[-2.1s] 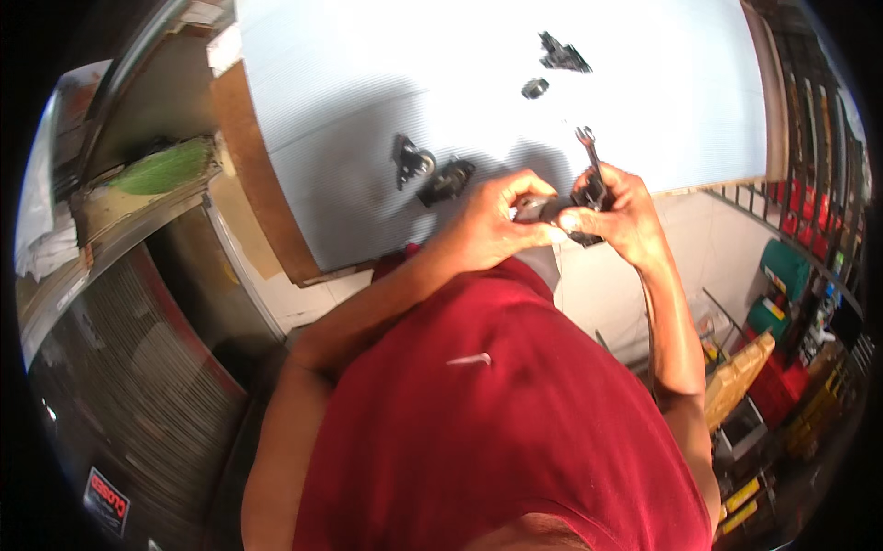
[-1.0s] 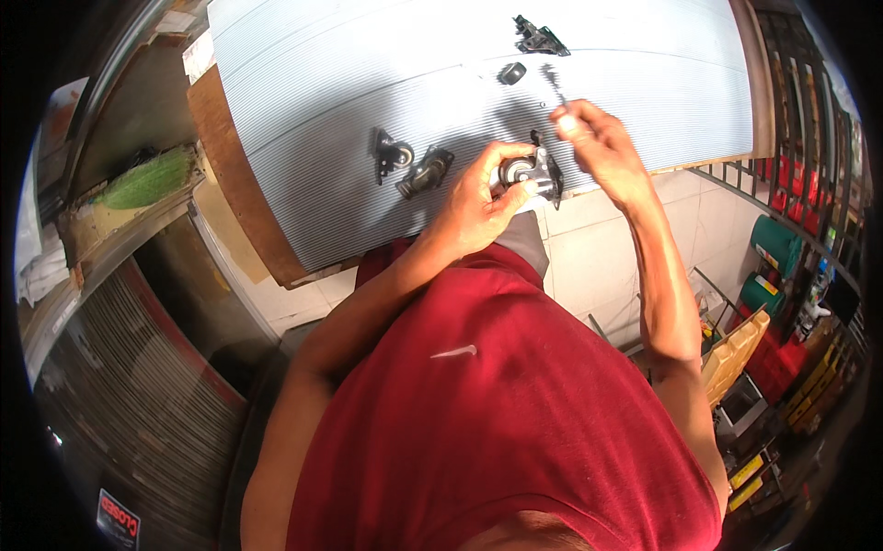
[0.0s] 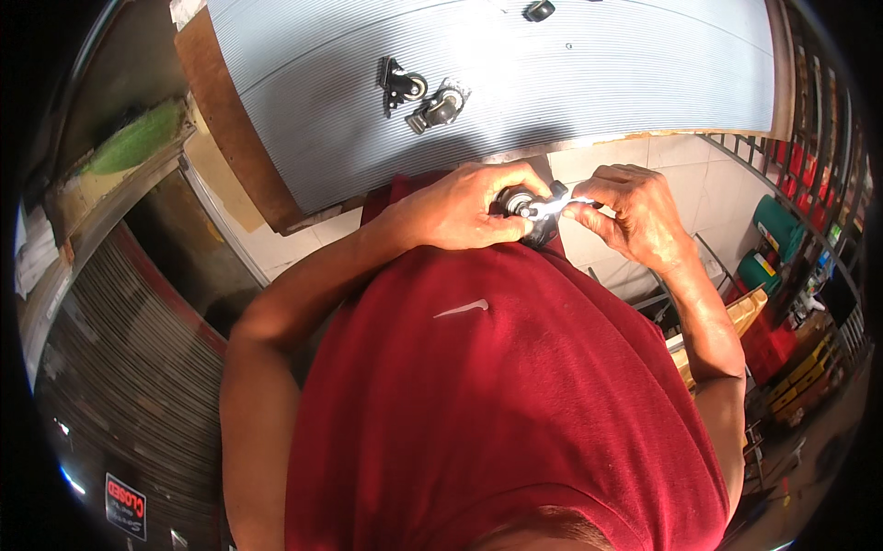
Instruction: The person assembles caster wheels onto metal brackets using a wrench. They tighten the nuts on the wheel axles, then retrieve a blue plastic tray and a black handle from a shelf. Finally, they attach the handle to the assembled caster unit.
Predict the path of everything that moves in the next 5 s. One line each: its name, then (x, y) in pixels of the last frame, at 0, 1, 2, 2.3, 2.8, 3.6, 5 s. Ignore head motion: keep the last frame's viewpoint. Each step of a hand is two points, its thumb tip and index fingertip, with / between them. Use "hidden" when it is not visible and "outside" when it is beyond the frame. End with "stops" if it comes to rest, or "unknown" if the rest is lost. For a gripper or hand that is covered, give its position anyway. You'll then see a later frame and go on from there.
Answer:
small open-end wrench: (568, 201) (549, 196) (570, 199) (569, 202) (566, 206) (522, 119) (559, 114)
black caster bracket: (542, 218) (547, 223) (544, 217) (541, 225) (543, 207) (527, 200) (559, 102)
black wheel with white hub: (516, 202) (528, 213) (522, 203) (519, 198) (515, 191) (509, 191) (538, 118)
left hand: (526, 229)/(544, 198) (533, 232)/(540, 203) (531, 226)/(543, 195) (531, 225)/(539, 191) (527, 218)/(538, 186) (521, 216)/(531, 186) (546, 134)/(557, 99)
right hand: (572, 214)/(585, 203) (559, 196)/(569, 175) (570, 211)/(587, 194) (525, 180)/(547, 166) (566, 212)/(585, 213) (540, 104)/(562, 83) (549, 129)/(553, 151)

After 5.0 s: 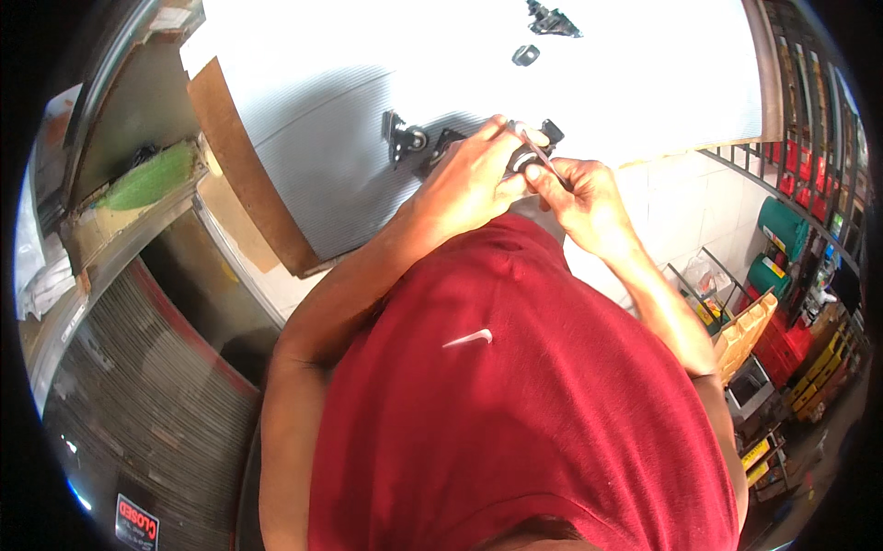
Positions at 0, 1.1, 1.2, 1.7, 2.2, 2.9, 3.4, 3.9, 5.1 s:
small open-end wrench: (542, 156) (567, 113) (566, 118) (583, 104) (547, 144) (551, 160) (566, 173) (571, 132) (531, 158)
black caster bracket: (541, 145) (540, 118) (533, 119) (533, 107) (533, 115) (536, 147) (524, 163) (529, 134) (515, 150)
black wheel with white hub: (523, 163) (519, 124) (513, 127) (507, 118) (500, 120) (547, 115) (510, 145) (500, 144) (523, 121)
left hand: (531, 177)/(538, 143) (518, 143)/(525, 110) (524, 142)/(524, 113) (524, 117)/(523, 93) (521, 115)/(517, 96) (529, 105)/(548, 102) (544, 149)/(537, 144) (535, 140)/(522, 115) (500, 112)/(524, 107)
right hand: (534, 172)/(540, 190) (537, 130)/(534, 135) (537, 136)/(534, 143) (544, 127)/(533, 137) (532, 150)/(538, 138) (559, 171)/(539, 207) (585, 174)/(624, 169) (543, 158)/(527, 182) (534, 168)/(538, 191)

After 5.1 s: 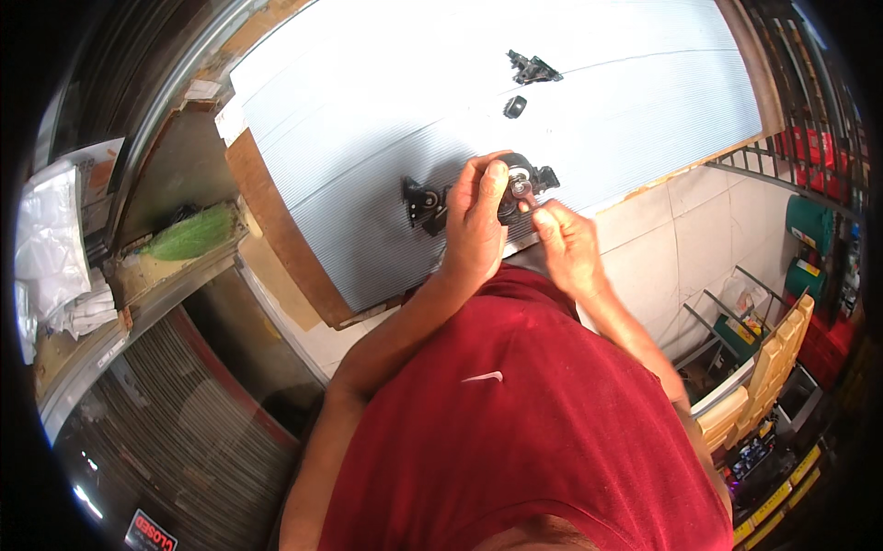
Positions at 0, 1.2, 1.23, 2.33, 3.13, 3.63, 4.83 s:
small open-end wrench: (531, 204) (538, 200) (539, 200) (549, 154) (544, 130) (536, 139) (541, 126)
black caster bracket: (510, 198) (519, 196) (518, 196) (516, 157) (505, 139) (504, 155) (502, 136)
black wheel with white hub: (515, 171) (522, 163) (522, 163) (497, 161) (490, 133) (500, 142) (460, 130)
left hand: (493, 166)/(514, 158) (500, 155)/(521, 151) (503, 155)/(523, 154) (513, 154)/(507, 146) (493, 124)/(490, 121) (501, 142)/(506, 136) (469, 126)/(474, 122)
right hand: (534, 212)/(543, 233) (542, 211)/(541, 230) (542, 211)/(545, 228) (522, 168)/(519, 186) (517, 145)/(516, 147) (512, 153)/(512, 156) (526, 143)/(520, 142)

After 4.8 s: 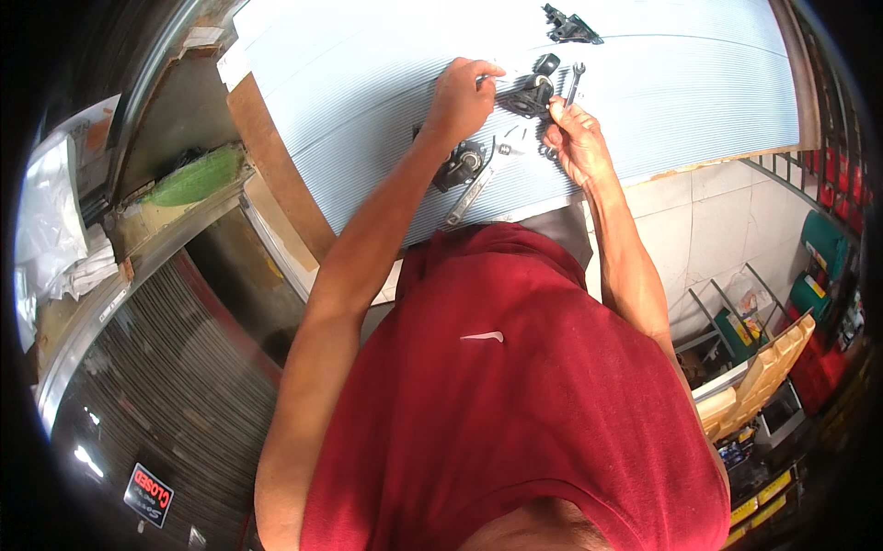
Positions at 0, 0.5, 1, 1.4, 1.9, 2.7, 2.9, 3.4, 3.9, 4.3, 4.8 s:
small open-end wrench: (573, 90) (586, 107) (626, 109) (491, 159) (469, 158) (537, 177) (546, 164) (532, 145) (560, 98) (526, 181) (514, 183)
black caster bracket: (528, 96) (540, 130) (566, 127) stops
black wheel with white hub: (483, 83) (495, 67) stops
black swivel caster with brake: (459, 165) (459, 165) (459, 165) (450, 182) (439, 191) (468, 175) (467, 177) (517, 195) (488, 160) (475, 150) (457, 167)
left hand: (493, 80)/(498, 76) (526, 121)/(517, 99) (450, 132)/(438, 112) (455, 189)/(453, 166) (457, 193)/(450, 164) (449, 137)/(488, 119) (450, 141)/(493, 119) (512, 179)/(473, 95) (468, 132)/(511, 131) (440, 118)/(489, 115) (434, 133)/(481, 123)
right hand: (554, 106)/(548, 103) (561, 127)/(555, 122) (595, 122)/(612, 119) (483, 182)/(484, 149) (462, 185)/(470, 173) (540, 187)/(524, 201) (543, 174)/(526, 192) (559, 146)/(506, 161) (547, 129)/(550, 131) (526, 190)/(522, 209) (517, 194)/(503, 217)

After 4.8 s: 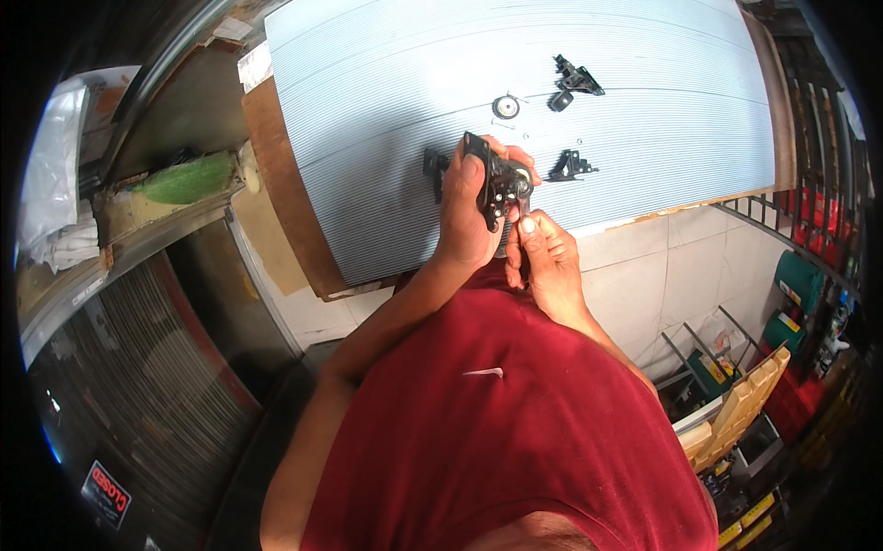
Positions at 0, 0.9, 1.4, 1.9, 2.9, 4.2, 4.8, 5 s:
small open-end wrench: (524, 211) (523, 277) (520, 293) (493, 295) (528, 219) (544, 173) (535, 153) (541, 185)
black swivel caster with brake: (498, 182) (493, 256) (486, 274) (479, 278) (500, 202) (515, 160) (507, 147) (506, 148)
left hand: (465, 154)/(505, 152) (439, 198)/(524, 245) (418, 222)/(519, 264) (495, 234)/(490, 291) (428, 149)/(515, 177) (494, 167)/(512, 164) (500, 160)/(513, 151) (497, 155)/(508, 154)
right hand: (527, 220)/(511, 242) (522, 282)/(500, 294) (518, 293)/(502, 313) (503, 297)/(539, 297) (530, 224)/(510, 252) (534, 188)/(547, 186) (532, 163)/(528, 168) (545, 192)/(539, 217)

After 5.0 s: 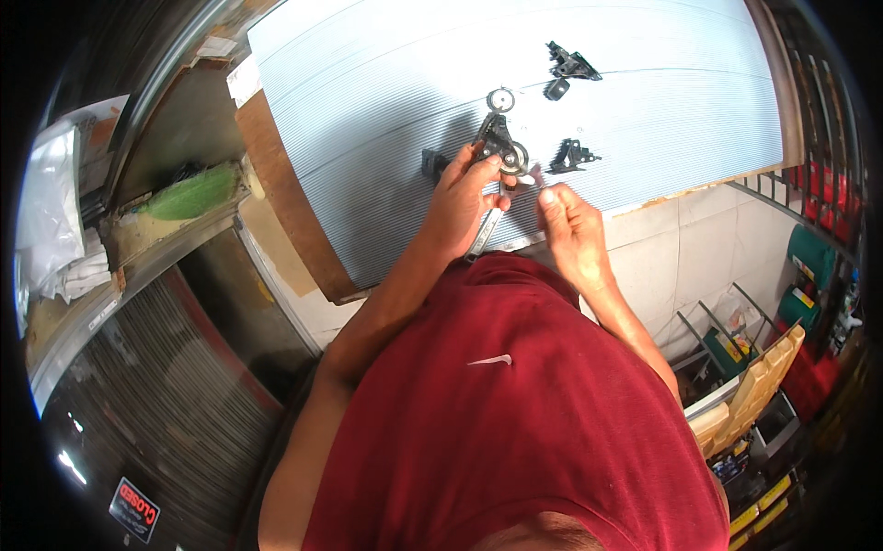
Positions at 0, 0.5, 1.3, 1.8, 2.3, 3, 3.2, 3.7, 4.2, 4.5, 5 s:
small open-end wrench: (539, 182) (524, 188) (531, 202) (514, 207) (526, 213) (598, 202) (605, 205) (606, 210) (590, 219) (589, 228) (588, 219)
black swivel caster with brake: (501, 146) (504, 150) (511, 184) (488, 177) (495, 190) (568, 215) (573, 218) (578, 215) (562, 225) (562, 226) (557, 231)
silver adjustable wrench: (490, 222) (490, 222) (490, 222) (490, 222) (490, 222) (490, 222) (490, 222) (534, 189) (562, 247) (567, 252) (554, 248)
left hand: (492, 155)/(503, 153) (488, 153)/(497, 149) (494, 192)/(496, 180) (486, 179)/(489, 177) (502, 191)/(494, 191) (553, 238)/(556, 201) (531, 224)/(530, 193) (515, 192)/(512, 166) (534, 237)/(538, 208) (534, 243)/(548, 209) (536, 252)/(545, 208)
right hand: (544, 190)/(540, 214) (527, 195)/(515, 217) (546, 201)/(572, 196) (522, 217)/(532, 233) (542, 212)/(564, 207) (566, 206)/(551, 204) (597, 214)/(558, 201) (612, 218)/(568, 187) (549, 245)/(564, 199) (548, 248)/(566, 199) (548, 244)/(557, 207)

